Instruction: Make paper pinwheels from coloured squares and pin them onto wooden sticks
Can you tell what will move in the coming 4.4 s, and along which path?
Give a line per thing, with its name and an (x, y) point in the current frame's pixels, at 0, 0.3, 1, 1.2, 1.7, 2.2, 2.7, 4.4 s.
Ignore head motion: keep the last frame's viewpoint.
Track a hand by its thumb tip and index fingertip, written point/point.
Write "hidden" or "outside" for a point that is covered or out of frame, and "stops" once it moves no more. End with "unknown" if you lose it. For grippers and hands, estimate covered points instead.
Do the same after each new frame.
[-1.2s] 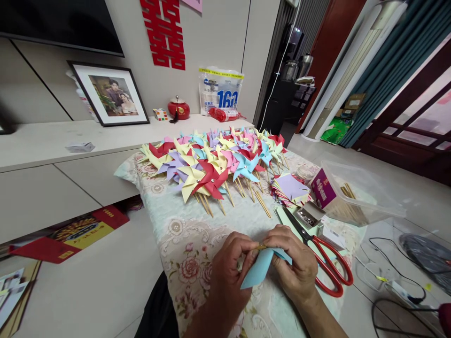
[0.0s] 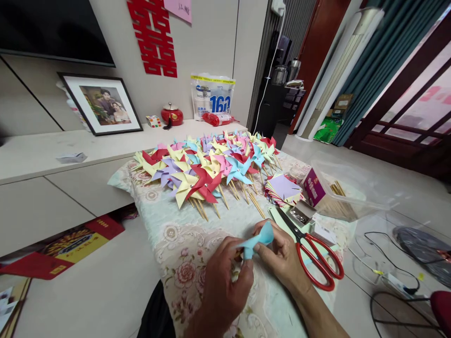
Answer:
light blue paper pinwheel on a wooden stick: (254, 241) (255, 239) (256, 243) (252, 230) (249, 223) (252, 224) (251, 224) (248, 213)
left hand: (248, 261)/(254, 254) (252, 252)/(247, 257) (260, 248)/(251, 256) (257, 234)/(252, 241) (253, 221)/(243, 236) (254, 223)/(247, 237) (252, 222)/(244, 240) (264, 232)/(260, 220)
right hand: (255, 242)/(256, 245) (253, 243)/(256, 245) (256, 243)/(256, 247) (264, 232)/(259, 223) (259, 232)/(262, 224) (258, 232)/(260, 233) (266, 230)/(263, 218) (263, 233)/(264, 229)

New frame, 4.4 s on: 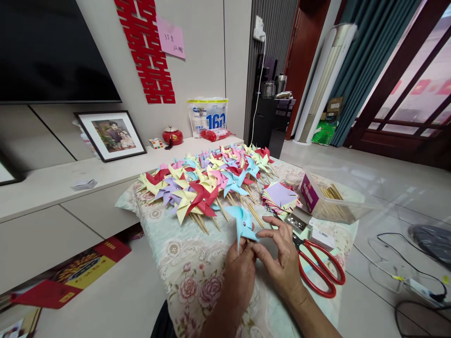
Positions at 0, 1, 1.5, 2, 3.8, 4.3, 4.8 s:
light blue paper pinwheel on a wooden stick: (243, 223) (250, 227) (237, 222) (239, 225) hidden hidden (265, 164)
left hand: (258, 241)/(256, 229) (264, 244)/(259, 233) (249, 235)/(246, 229) (250, 238)/(249, 234) unknown
right hand: (258, 242)/(259, 238) (259, 240)/(260, 239) (253, 239)/(251, 241) (247, 241)/(246, 246) unknown

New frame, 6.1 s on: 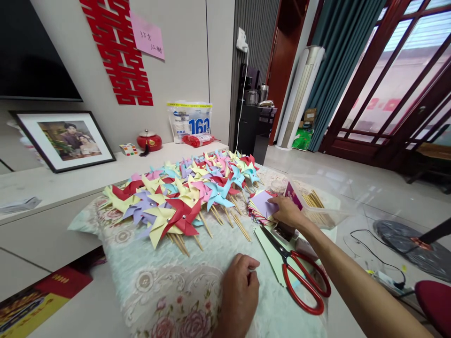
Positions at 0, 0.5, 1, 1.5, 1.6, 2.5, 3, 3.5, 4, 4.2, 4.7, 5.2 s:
lavender paper square: (264, 203) (264, 201) (262, 199) (263, 200) (262, 200) (263, 196) (265, 192) (230, 251) (229, 274) (228, 278) (226, 281) (225, 282)
left hand: (246, 275)/(258, 269) (247, 276)/(258, 269) (248, 275)/(258, 268) (247, 275)/(259, 269) (247, 275)/(258, 269) (247, 275)/(258, 269) (247, 274)/(258, 268) (226, 290)/(237, 284) (202, 304)/(207, 276) (208, 304)/(215, 275) (212, 303)/(222, 298) (215, 296)/(219, 289)
right hand: (278, 215)/(268, 201) (273, 213)/(268, 205) (268, 208)/(269, 203) (271, 204)/(273, 208) (271, 205)/(273, 210) (276, 201)/(273, 205) (273, 197)/(268, 197) (246, 248)/(238, 249) (252, 274)/(239, 276) (250, 281)/(237, 285) (245, 287)/(231, 268) (242, 283)/(233, 266)

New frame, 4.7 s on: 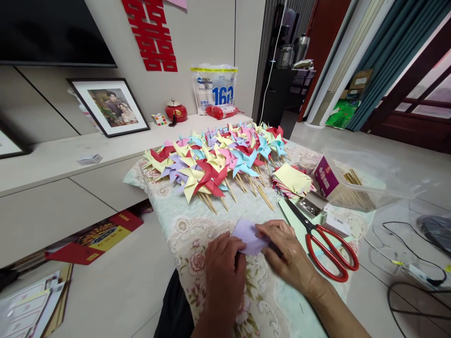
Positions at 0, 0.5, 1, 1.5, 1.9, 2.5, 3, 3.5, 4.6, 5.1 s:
lavender paper square: (250, 237) (250, 236) (249, 237) (249, 237) (250, 238) (249, 238) (246, 238) (246, 240) (244, 246) (242, 230)
left hand: (237, 250)/(245, 248) (240, 246)/(244, 241) (238, 241)/(240, 235) (237, 240)/(238, 235) (237, 241)/(239, 236) (239, 246)/(250, 244) (241, 266)/(252, 250) (256, 274)/(253, 252) (244, 288)/(252, 274) (253, 235)/(250, 229)
right hand: (267, 245)/(255, 227) (265, 241)/(257, 226) (262, 235)/(254, 228) (262, 234)/(257, 226) (262, 234)/(258, 225) (264, 237)/(254, 232) (266, 254)/(251, 244) (268, 262)/(253, 249) (258, 243)/(254, 225) (259, 244)/(255, 222)

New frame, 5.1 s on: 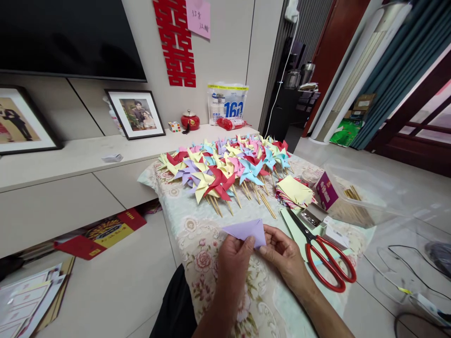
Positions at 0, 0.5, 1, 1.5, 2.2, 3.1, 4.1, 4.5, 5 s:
lavender paper square: (247, 232) (262, 257) (263, 258) (262, 260) (256, 250) (260, 255) (254, 242) stops
left hand: (256, 236)/(253, 232) (259, 259)/(258, 264) (259, 252)/(256, 262) (258, 253)/(254, 261) (254, 243)/(250, 251) (248, 254)/(257, 253) (250, 251)/(245, 254) (250, 252)/(245, 256) (236, 265)/(252, 253)
right hand: (262, 245)/(258, 226) (262, 243)/(263, 251) (260, 246)/(268, 254) (260, 243)/(268, 254) (262, 245)/(259, 228) (262, 247)/(257, 231) (260, 246)/(263, 245) (261, 244)/(261, 233) (259, 245)/(255, 234)

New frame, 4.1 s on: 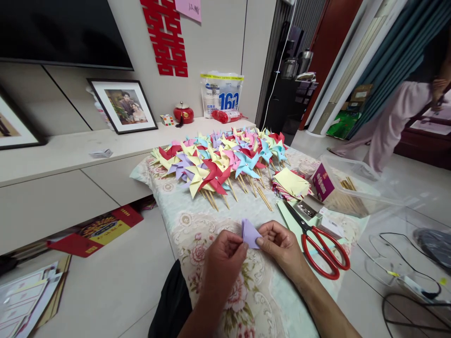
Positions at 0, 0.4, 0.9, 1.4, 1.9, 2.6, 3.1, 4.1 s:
lavender paper square: (250, 235) (251, 236) (248, 236) (246, 234) (248, 238) (248, 238) (249, 237) (261, 267)
left hand: (246, 244)/(241, 247) (246, 244)/(241, 249) (232, 258)/(248, 246) (237, 264)/(250, 250) (241, 267)/(248, 254) (236, 267)/(246, 249) (229, 265)/(241, 248) (249, 263)/(231, 235)
right hand: (256, 239)/(259, 237) (257, 237)/(257, 226) (255, 238)/(252, 227) (261, 253)/(248, 242) (266, 268)/(250, 253) (269, 259)/(258, 245) (264, 255)/(261, 258) (288, 282)/(279, 280)

